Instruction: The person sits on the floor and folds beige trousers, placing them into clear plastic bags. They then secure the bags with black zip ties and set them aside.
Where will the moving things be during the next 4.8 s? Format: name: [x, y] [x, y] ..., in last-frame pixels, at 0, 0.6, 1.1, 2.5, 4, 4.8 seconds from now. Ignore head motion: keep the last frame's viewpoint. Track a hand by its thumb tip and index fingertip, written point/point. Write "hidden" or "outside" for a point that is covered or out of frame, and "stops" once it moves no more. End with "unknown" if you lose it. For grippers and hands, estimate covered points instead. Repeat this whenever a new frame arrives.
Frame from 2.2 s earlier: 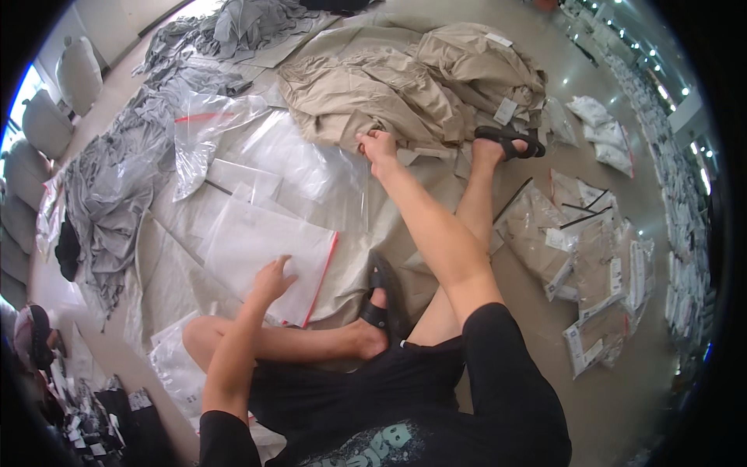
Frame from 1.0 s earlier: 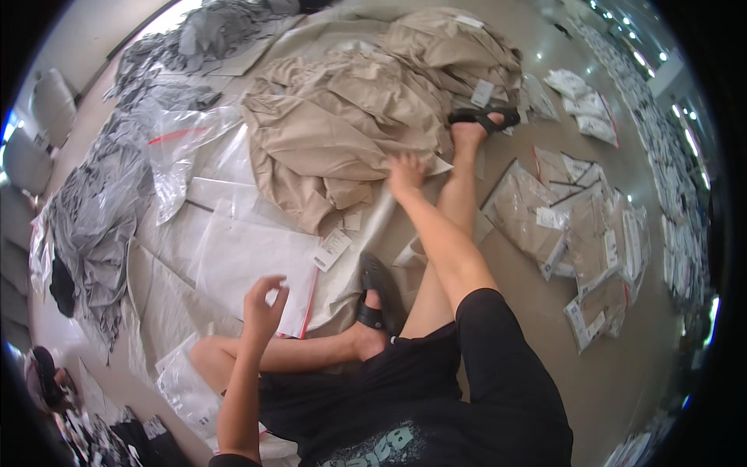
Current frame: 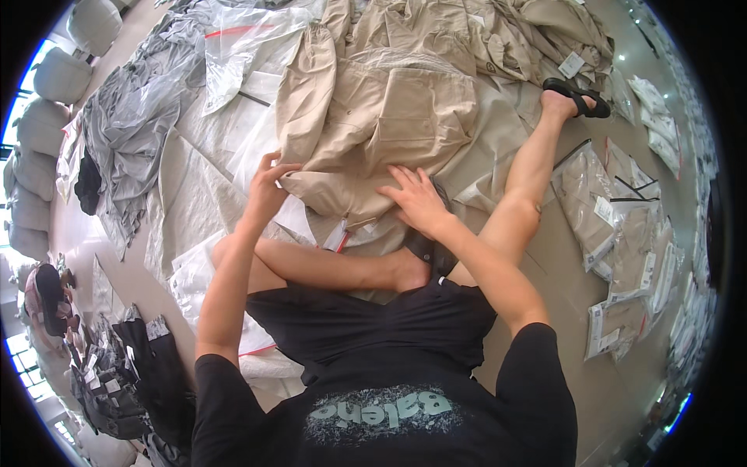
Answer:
beige jacket: [368, 134] [328, 228] [328, 225] [281, 96] [300, 137] [266, 109]
left hand: [292, 183]/[299, 165] [245, 284]/[235, 265] [293, 286]/[291, 264] [77, 115]/[80, 101] [160, 202]/[158, 189] [149, 147]/[161, 126]
right hand: [400, 205]/[384, 182] [404, 214]/[397, 202] [384, 262]/[382, 242] outside [442, 120]/[446, 113] [254, 143]/[255, 123]

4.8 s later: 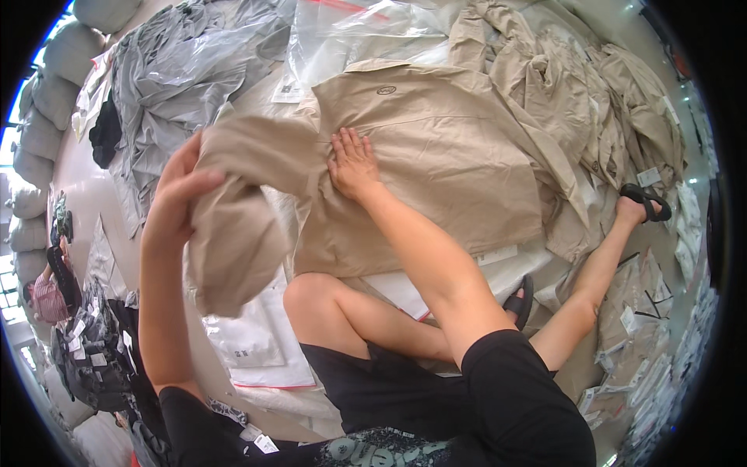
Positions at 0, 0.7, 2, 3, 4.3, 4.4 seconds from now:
beige jacket: [409, 163] [453, 162] [454, 164] [449, 162] [412, 182] [407, 178]
left hand: [218, 175]/[234, 131] [437, 230]/[446, 220] [397, 126]/[390, 101] [461, 230]/[455, 224] [480, 302]/[426, 286] [484, 302]/[432, 281]
right hand: [332, 160]/[337, 134] [571, 196]/[540, 180] [426, 295]/[419, 276] [561, 214]/[570, 194] [417, 159]/[411, 134] [413, 157]/[410, 132]

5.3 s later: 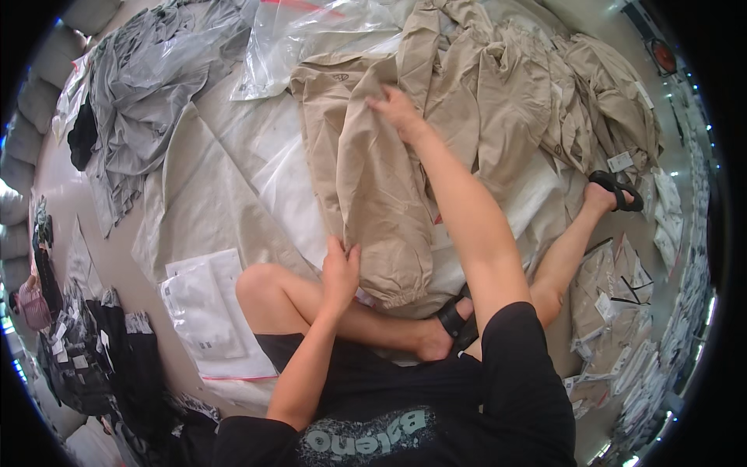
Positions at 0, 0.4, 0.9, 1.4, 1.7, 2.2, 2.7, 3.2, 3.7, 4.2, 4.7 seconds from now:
beige jacket: [368, 181] [365, 161] [358, 160] [361, 155] [374, 152] [386, 237] [371, 231] [365, 222] stops
left hand: [357, 245]/[344, 248] [377, 209]/[370, 180] [390, 218]/[389, 184] [403, 208]/[403, 179] [398, 199]/[395, 175] [316, 194]/[327, 201] [328, 182]/[313, 196] [333, 213]/[307, 219] [320, 213]/[321, 220] [355, 235]/[334, 221] [359, 229]/[333, 224]
right hand: [366, 99]/[363, 90] [368, 87]/[370, 68] [373, 75]/[376, 75] [358, 62]/[359, 61] [443, 166]/[425, 145] [442, 209]/[436, 181] [369, 202]/[375, 171] [346, 168]/[361, 158] [409, 211]/[433, 193] [410, 227]/[410, 213] [388, 228]/[404, 204]

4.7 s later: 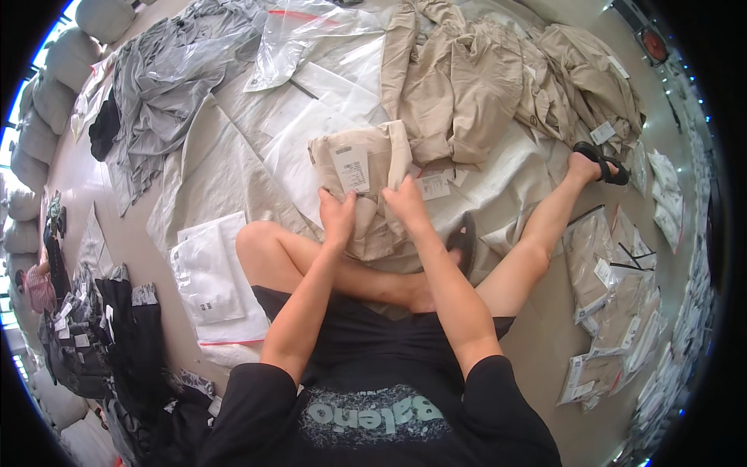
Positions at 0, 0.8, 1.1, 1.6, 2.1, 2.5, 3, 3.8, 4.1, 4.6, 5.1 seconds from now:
beige jacket: [362, 187] [425, 184] [502, 206] [479, 227] [465, 222] [408, 249] [407, 244] [424, 254] [382, 262] [382, 223] [385, 201]
clear plastic bag with red zipper: [294, 163] [294, 163] [339, 167] [331, 165] [266, 112] [216, 273] [200, 235] [371, 168] [340, 158] [342, 150] [361, 137]
left hand: [352, 191]/[330, 188] [378, 215]/[368, 210] [381, 218]/[382, 208] [356, 192]/[356, 205] [269, 119]/[277, 104] [211, 255]/[204, 241] [185, 178]/[182, 178] [374, 211]/[377, 200] [357, 191]/[363, 186] [345, 202]/[352, 191] [330, 199]/[333, 188]
right hand: [377, 187]/[392, 170] [426, 187]/[428, 175] [509, 206]/[500, 195] [489, 242]/[473, 225] [472, 244]/[457, 225] [420, 273]/[412, 240] [418, 274]/[413, 240] [432, 278]/[419, 242] [411, 284]/[399, 249] [408, 242]/[414, 207] [410, 221]/[419, 181]

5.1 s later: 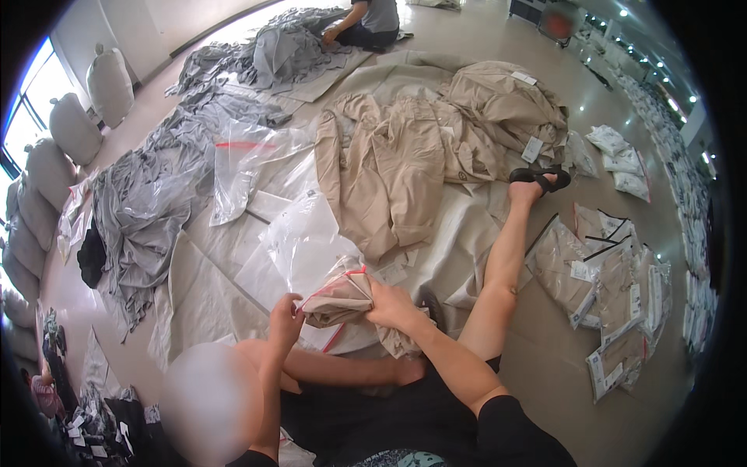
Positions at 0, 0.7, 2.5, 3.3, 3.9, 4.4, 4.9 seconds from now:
beige jacket: [347, 300] [350, 308] [357, 274] [344, 284] [342, 282] [331, 272] [331, 277]
clear plastic bag with red zipper: [313, 251] [306, 262] [343, 235] [347, 278] [344, 267] [331, 272] [334, 277]
left hand: [300, 310]/[300, 300] [315, 307]/[317, 306] [323, 319]/[317, 317] [348, 350]/[347, 340] [330, 328]/[328, 322] [341, 352]/[335, 354] [349, 345]/[344, 341]
right hand: [373, 310]/[371, 274] [362, 315]/[365, 295] [355, 280]/[360, 272] [347, 290]/[349, 285] [355, 304]/[358, 297] [325, 283]/[348, 249] [348, 288]/[343, 263]

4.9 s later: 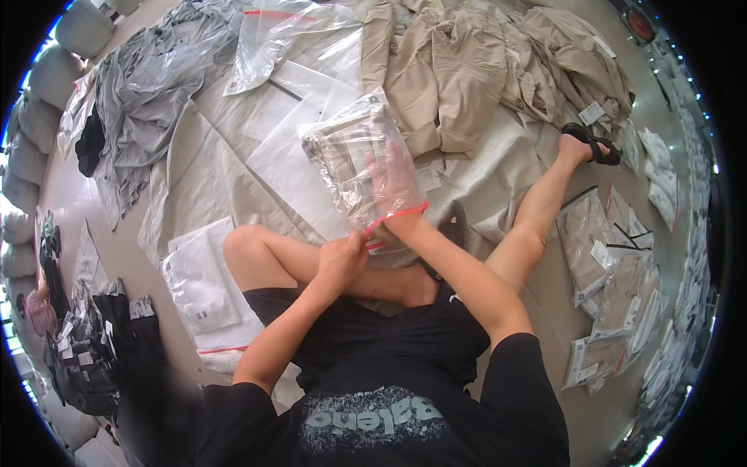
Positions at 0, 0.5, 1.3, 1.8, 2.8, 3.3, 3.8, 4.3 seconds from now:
beige jacket: [360, 166] [352, 176] [370, 169] [362, 168] [362, 181] [326, 152] [332, 179] [399, 209]
clear plastic bag with red zipper: [362, 166] [355, 176] [372, 172] [364, 171] [362, 183] [338, 157] [351, 192] [394, 204]
left hand: [361, 247]/[357, 242] [369, 264]/[364, 259] [384, 259]/[377, 255] [358, 257]/[354, 255] [349, 244]/[349, 242] [244, 147]/[258, 135] [311, 145]/[318, 121] [402, 173]/[406, 171]
right hand: [376, 182]/[378, 152] [332, 198]/[322, 176] [357, 163]/[393, 133] [342, 220]/[336, 192] [427, 208]/[426, 200] [426, 154]/[430, 144] [436, 175]/[433, 167] [426, 179]/[422, 173]

